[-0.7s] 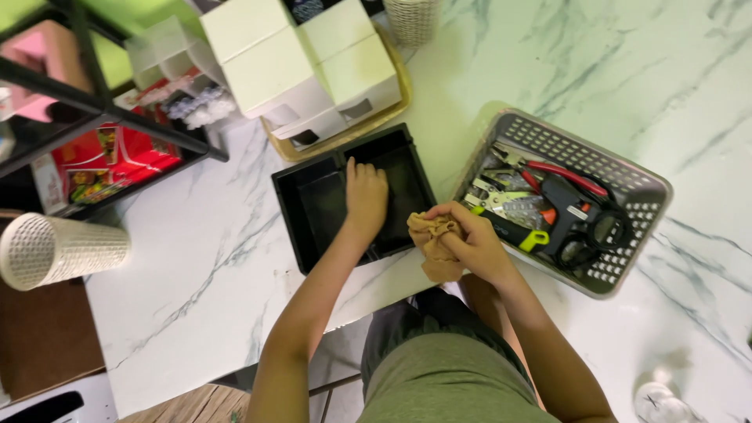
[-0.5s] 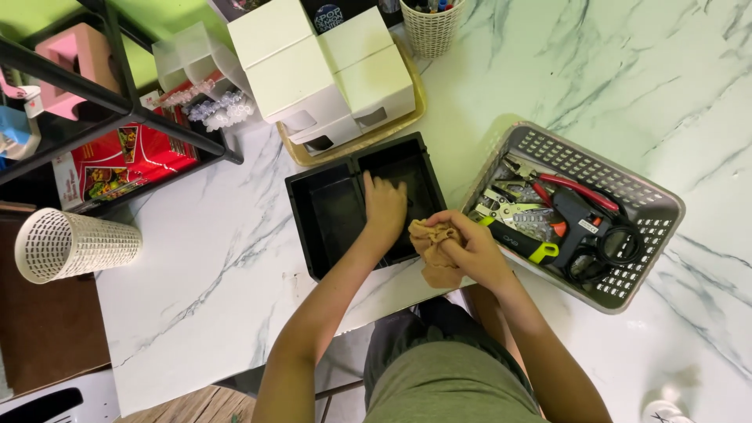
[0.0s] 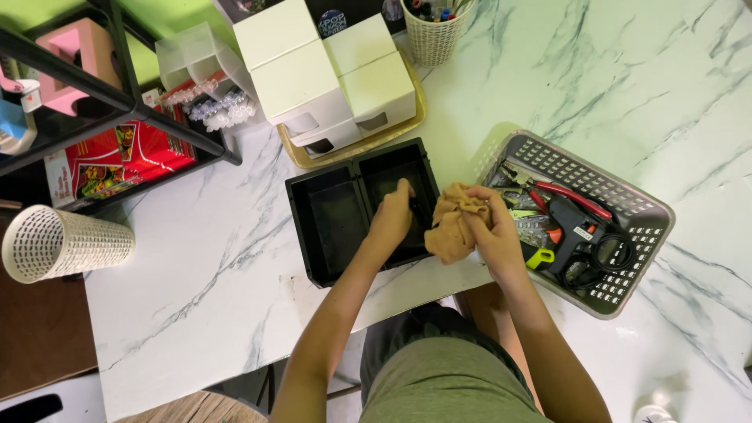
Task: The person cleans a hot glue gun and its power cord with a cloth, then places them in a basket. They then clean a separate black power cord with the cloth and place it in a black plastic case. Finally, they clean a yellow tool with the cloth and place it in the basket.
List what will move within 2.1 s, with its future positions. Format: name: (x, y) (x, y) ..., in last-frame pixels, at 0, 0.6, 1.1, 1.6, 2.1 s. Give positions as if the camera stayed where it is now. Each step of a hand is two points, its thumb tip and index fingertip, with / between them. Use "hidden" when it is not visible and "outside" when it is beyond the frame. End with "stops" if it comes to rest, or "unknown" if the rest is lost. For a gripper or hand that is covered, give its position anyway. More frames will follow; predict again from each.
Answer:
tan cloth: (455, 222) (446, 208) (444, 196) (486, 205) (488, 201)
small coiled black cord: (412, 203) (419, 212) (430, 210) (466, 205) hidden
left hand: (402, 203)/(408, 191) (423, 224)/(414, 203) (427, 215)/(432, 192) (449, 213)/(463, 197) (473, 193)/(487, 190)
right hand: (468, 216)/(468, 196) (459, 193)/(457, 175) (450, 209)/(444, 185) (506, 181)/(498, 173) (495, 202)/(495, 185)

